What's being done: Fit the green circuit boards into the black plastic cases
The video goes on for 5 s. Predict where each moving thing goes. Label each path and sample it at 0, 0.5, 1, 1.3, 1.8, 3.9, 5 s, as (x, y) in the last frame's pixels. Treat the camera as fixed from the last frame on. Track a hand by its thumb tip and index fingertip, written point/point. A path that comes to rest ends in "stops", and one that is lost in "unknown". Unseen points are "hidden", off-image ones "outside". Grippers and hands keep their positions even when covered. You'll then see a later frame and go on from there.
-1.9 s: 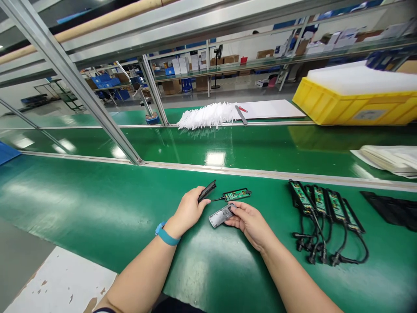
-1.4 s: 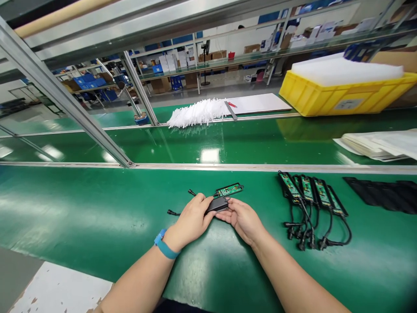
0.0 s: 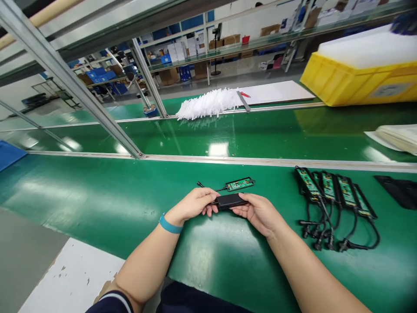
green circuit board in black case with cable: (229, 201) (206, 198) (215, 194) (221, 194) (249, 219) hidden outside
black plastic case cover: (229, 204) (206, 201) (215, 197) (221, 196) (249, 219) hidden outside
green circuit board in black case with cable: (239, 184) (239, 184) (239, 184) (239, 184) (239, 184) (239, 184) (217, 185)
left hand: (218, 195)/(223, 199) (215, 193)/(223, 198) (222, 201)/(221, 200) (224, 200)/(224, 199) (236, 216)/(238, 229) (239, 197)/(234, 180) (218, 193)/(217, 190)

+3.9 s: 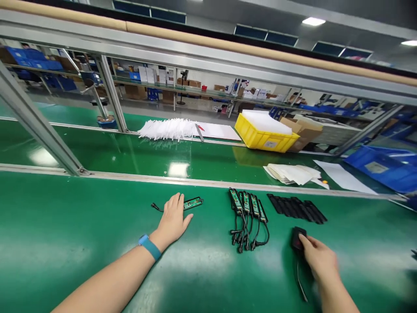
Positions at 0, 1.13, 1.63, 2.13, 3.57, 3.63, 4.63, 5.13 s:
green circuit board in black case with cable: (192, 203) (170, 203) (170, 203) (166, 195) (183, 211) (183, 211) (179, 216) (181, 211)
black plastic case cover: hidden (272, 205) (276, 221) (216, 199) (184, 215) (184, 214) (178, 219) (179, 214)
left hand: (188, 213)/(185, 198) (170, 210)/(169, 207) (171, 212)/(171, 208) (169, 202)/(167, 202) (176, 218)/(182, 208) (176, 219)/(182, 208) (178, 219)/(177, 217) (176, 214)/(175, 213)

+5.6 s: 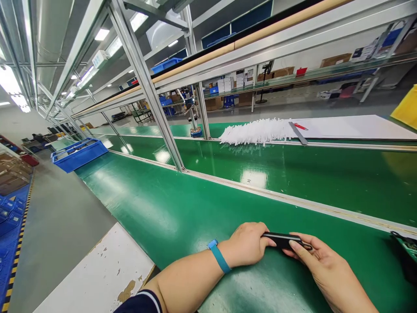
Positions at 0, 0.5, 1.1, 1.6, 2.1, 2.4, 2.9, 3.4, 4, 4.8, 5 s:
green circuit board in black case with cable: (281, 240) (286, 241) (300, 248) (299, 248) (298, 250) (314, 262) hidden hidden hidden hidden hidden
black plastic case cover: (281, 243) (286, 241) (302, 249) (299, 249) (298, 249) (315, 261) hidden hidden hidden hidden hidden
green circuit board in black case with cable: outside outside outside outside outside outside outside outside (380, 254) (269, 235) (271, 234)
black plastic case cover: hidden hidden hidden hidden hidden hidden hidden hidden outside (361, 258) (310, 246)
left hand: (275, 242)/(271, 239) (278, 254)/(278, 252) (291, 258)/(290, 263) (290, 254)/(297, 266) (295, 261)/(295, 269) (297, 268)/(301, 282) (336, 300)/(331, 284) outside (405, 280)/(383, 270) (274, 252)/(274, 233) (275, 250)/(274, 237)
right hand: (290, 241)/(289, 234) (278, 245)/(277, 243) (292, 248)/(288, 252) (300, 242)/(297, 249) (290, 246)/(294, 250) (306, 251)/(310, 257) unknown

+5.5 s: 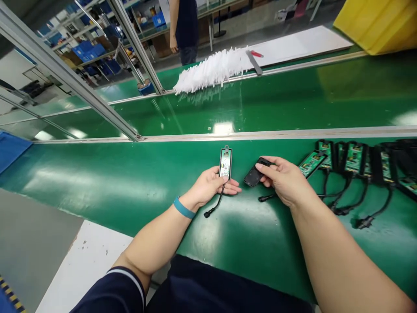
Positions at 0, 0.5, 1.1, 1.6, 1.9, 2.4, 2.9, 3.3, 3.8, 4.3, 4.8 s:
green circuit board in black case with cable: (225, 163) (226, 166) (224, 164) (233, 172) (237, 174) (237, 174) (239, 174) (233, 176) (236, 176) (237, 174) (242, 179)
black plastic case cover: (257, 172) (253, 174) (246, 173) (241, 176) (241, 178) (240, 177) (242, 177) (234, 180) (236, 178) (236, 177) (243, 180)
left hand: (232, 176)/(230, 173) (230, 176)/(229, 169) (226, 173)/(227, 171) (229, 180)/(234, 169) (231, 184)/(237, 171) (229, 184)/(236, 170) (228, 182)/(238, 170) (231, 182)/(233, 172) (229, 182)/(231, 181) (234, 183)/(231, 184) (238, 187)/(238, 191)
right hand: (255, 164)/(259, 159) (256, 165)/(258, 161) (253, 169)/(256, 161) (250, 172)/(248, 164) (250, 173)/(248, 165) (248, 175)/(249, 167) (250, 171)/(251, 166) (247, 176)/(246, 169) (246, 177)/(244, 170) (245, 170)/(245, 164) (249, 171)/(248, 172)

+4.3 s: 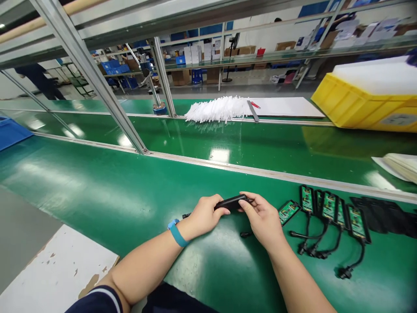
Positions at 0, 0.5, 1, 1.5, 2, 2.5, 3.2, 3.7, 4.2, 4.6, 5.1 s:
green circuit board in black case with cable: (231, 203) (237, 208) (238, 206) (234, 202) (238, 211) (236, 209) (235, 207) (235, 208) (253, 207) outside outside
black plastic case cover: (231, 205) (238, 209) (238, 208) (235, 203) (238, 211) (236, 209) (235, 207) (235, 208) (253, 207) outside outside
green circuit board in black case with cable: (287, 212) (287, 212) (287, 212) (287, 212) (287, 212) (287, 212) (287, 212) (287, 212) (287, 212) (287, 212) (296, 220)
left hand: (229, 211)/(225, 211) (233, 215)/(232, 219) (227, 213)/(231, 213) (226, 206)/(233, 218) (240, 225)/(239, 227) (239, 222)/(239, 227) (240, 221)/(238, 224) (240, 221)/(236, 224) (238, 218)/(238, 222) (240, 225)/(236, 219) (298, 227)/(287, 213)
right hand: (240, 200)/(240, 195) (243, 202)/(242, 203) (236, 209)/(240, 206) (243, 200)/(236, 202) (240, 203)/(239, 205) (236, 207)/(237, 205) (237, 207)/(235, 201) (238, 208)/(236, 200) (260, 202)/(258, 197) outside outside

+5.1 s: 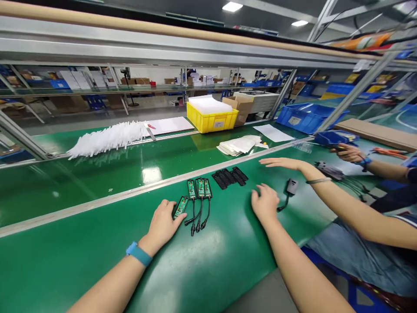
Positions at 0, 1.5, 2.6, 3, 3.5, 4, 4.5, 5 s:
green circuit board in black case with cable: (180, 208) (121, 219) (117, 221) (122, 217) (134, 223) (134, 225) (131, 235) (133, 239)
black plastic case cover: hidden hidden (139, 225) (134, 228) (133, 227) (134, 228) (130, 238) (133, 242)
left hand: (182, 213)/(177, 206) (119, 230)/(121, 226) (114, 226)/(114, 232) (113, 228)/(120, 223) (124, 237)/(128, 224) (125, 238)/(128, 223) (131, 243)/(131, 229) (128, 247)/(130, 245)

